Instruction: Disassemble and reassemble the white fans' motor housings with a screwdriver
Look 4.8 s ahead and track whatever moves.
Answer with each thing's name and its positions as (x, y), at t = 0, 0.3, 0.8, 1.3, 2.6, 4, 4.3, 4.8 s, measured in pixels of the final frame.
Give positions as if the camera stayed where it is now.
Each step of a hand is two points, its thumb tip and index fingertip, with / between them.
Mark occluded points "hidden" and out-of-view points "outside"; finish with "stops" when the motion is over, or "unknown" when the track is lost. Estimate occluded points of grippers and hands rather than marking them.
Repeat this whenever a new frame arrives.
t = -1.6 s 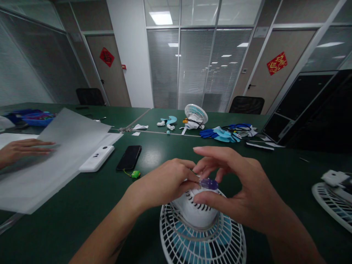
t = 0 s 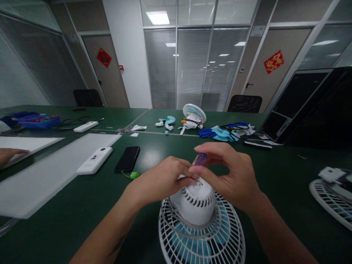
purple-handled screwdriver: (199, 161) (213, 160) (279, 141) (268, 141) (217, 179) (217, 180) (218, 178) (224, 174)
white desk fan: (199, 221) (202, 221) (203, 224) (203, 222) (204, 229) (199, 229) (198, 230) (196, 230)
round light-blue fan knob: hidden hidden hidden (184, 167) (203, 188) (205, 189) (206, 187) (209, 184)
left hand: (196, 182)/(199, 183) (198, 184)/(200, 188) (200, 181)/(205, 179) (186, 171)/(186, 160) (206, 218)/(202, 153) (207, 221)/(201, 158) stops
right hand: (191, 167)/(193, 154) (199, 163)/(212, 155) (298, 114)/(305, 113) (271, 123)/(282, 113) (213, 188)/(211, 189) (205, 185)/(202, 190) (205, 183)/(204, 189) (208, 180)/(204, 185)

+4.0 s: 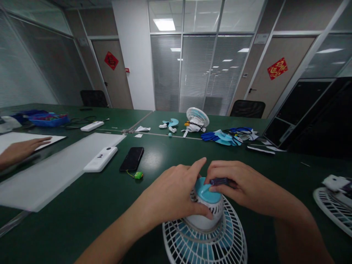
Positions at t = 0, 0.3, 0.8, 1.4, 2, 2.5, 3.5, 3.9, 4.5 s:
purple-handled screwdriver: (221, 182) (222, 180) (228, 176) (218, 184) (223, 181) (224, 183) (224, 188) (225, 181) (220, 178)
white desk fan: (205, 226) (204, 227) (203, 227) (203, 226) (203, 226) (203, 228) (200, 233) (201, 234) (204, 233)
left hand: (211, 221)/(206, 160) (211, 220)/(206, 161) (212, 222)/(206, 159) (207, 218)/(208, 160) (210, 217)/(212, 159) (211, 218)/(212, 158) (217, 224)/(211, 158) (216, 224)/(208, 156) (218, 222)/(208, 156)
right hand: (209, 186)/(206, 191) (210, 185)/(208, 190) (213, 181)/(209, 186) (214, 186)/(207, 191) (216, 183)/(210, 190) (217, 187)/(212, 192) (209, 190)/(209, 184) (211, 197)/(202, 188) (198, 191)/(215, 184)

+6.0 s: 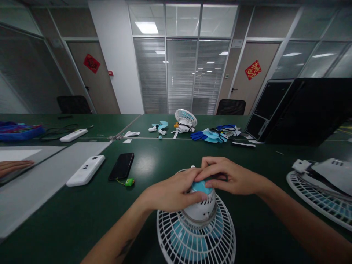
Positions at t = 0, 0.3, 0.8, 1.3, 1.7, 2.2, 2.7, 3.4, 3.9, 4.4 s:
purple-handled screwdriver: (219, 177) (215, 174) (221, 171) (238, 194) (251, 188) (271, 178) outside outside hidden hidden
white desk fan: (197, 224) (198, 224) (198, 221) (198, 220) (205, 220) (253, 226) (309, 223) (308, 219) stops
round light-blue fan knob: (202, 187) (202, 185) (202, 185) (202, 185) (208, 181) (258, 187) (320, 186) (311, 180) stops
left hand: (209, 198)/(209, 186) (210, 196)/(208, 188) (213, 198)/(216, 180) (215, 208)/(215, 177) (224, 199)/(211, 166) (283, 206)/(255, 165) outside/(313, 166) (344, 208)/(303, 171) (350, 210)/(305, 172) outside/(305, 173)
right hand: (204, 186)/(195, 184) (202, 187)/(197, 183) (209, 179)/(199, 171) (219, 191)/(217, 186) (230, 203)/(228, 189) (251, 175)/(261, 182) (316, 181)/(316, 183) (341, 162)/outside (351, 163)/outside outside

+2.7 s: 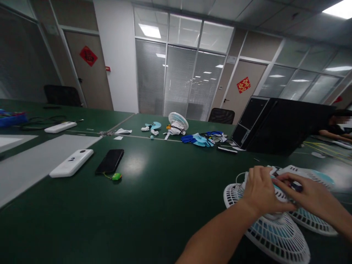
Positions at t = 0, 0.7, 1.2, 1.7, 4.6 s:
purple-handled screwdriver: (297, 187) (319, 177) hidden hidden hidden
white desk fan: (268, 216) (268, 212) (268, 213) (268, 213) (263, 208)
white desk fan: (310, 192) (310, 192) (310, 192) (310, 192) (268, 148)
round light-blue fan knob: (279, 186) (274, 180) stops
round light-blue fan knob: (325, 178) (321, 174) (319, 173) hidden (215, 176)
left hand: (296, 210)/(273, 168) (289, 201)/(265, 172) (293, 203)/(267, 173) (295, 204)/(267, 173) unknown
right hand: (273, 180)/(274, 182) (293, 167)/(306, 173) (301, 168)/(325, 169) (318, 165)/(328, 173) (250, 153)/(242, 148)

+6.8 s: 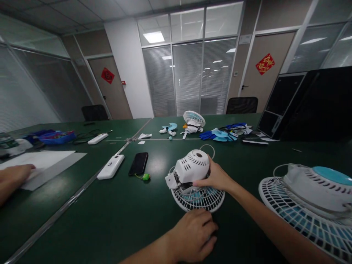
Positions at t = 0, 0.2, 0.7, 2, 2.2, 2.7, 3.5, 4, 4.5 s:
purple-handled screwdriver: hidden hidden hidden (228, 160) (231, 151) (237, 153) (235, 153) stops
white desk fan: (196, 180) (197, 182) (197, 186) (203, 199) stops
round light-blue fan knob: hidden hidden (160, 202) (170, 178) hidden hidden hidden hidden hidden
left hand: (216, 244)/(218, 233) (205, 241)/(208, 235) (167, 200)/(167, 199) (167, 150)/(170, 147) (190, 144)/(190, 146) (194, 165)/(199, 166) (190, 170)/(198, 170) (190, 171)/(200, 170) (193, 174)/(198, 172)
right hand: (195, 185)/(196, 157) (199, 181)/(199, 156) (196, 182)/(194, 157) (207, 165)/(204, 154) (207, 154)/(205, 146) (213, 155)/(211, 145) (211, 156)/(210, 141) stops

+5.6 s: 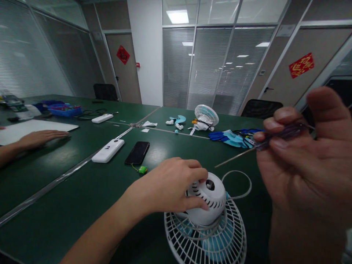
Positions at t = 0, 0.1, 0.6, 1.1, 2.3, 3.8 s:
purple-handled screwdriver: (263, 145) (246, 146) (223, 159) (219, 157) (219, 158) (210, 158)
left hand: (208, 209)/(202, 187) (209, 209)/(202, 188) (206, 209)/(205, 175) (206, 209)/(205, 175) (206, 209)/(203, 179) (205, 181)/(205, 183)
right hand: (260, 146)/(319, 94) (246, 143)/(291, 100) (221, 146)/(226, 136) (218, 147)/(215, 140) (215, 148)/(213, 141) (213, 157)/(207, 138)

